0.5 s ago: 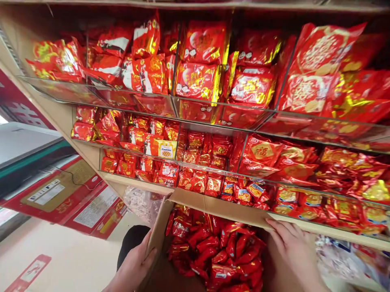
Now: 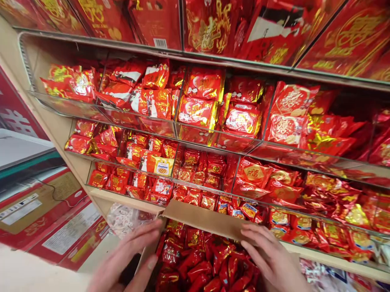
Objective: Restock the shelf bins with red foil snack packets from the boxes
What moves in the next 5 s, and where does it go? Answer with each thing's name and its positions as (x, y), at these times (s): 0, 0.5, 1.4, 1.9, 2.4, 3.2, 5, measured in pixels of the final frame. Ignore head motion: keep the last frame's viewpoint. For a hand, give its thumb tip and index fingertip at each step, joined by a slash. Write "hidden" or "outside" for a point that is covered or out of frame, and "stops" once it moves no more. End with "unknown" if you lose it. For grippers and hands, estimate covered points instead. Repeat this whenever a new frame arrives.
red and white cardboard snack box: (204, 258) (196, 241) (200, 241) (209, 243) (213, 248) (210, 237) (210, 237)
left hand: (149, 264)/(150, 234) (171, 227)/(181, 217) (183, 214)/(182, 217) (183, 212)/(183, 215) (184, 211)/(183, 214) (206, 169)/(205, 171) (212, 150)/(214, 153)
right hand: (247, 245)/(242, 234) (198, 167)/(200, 165) (201, 152)/(204, 151) (206, 147)/(208, 146) unknown

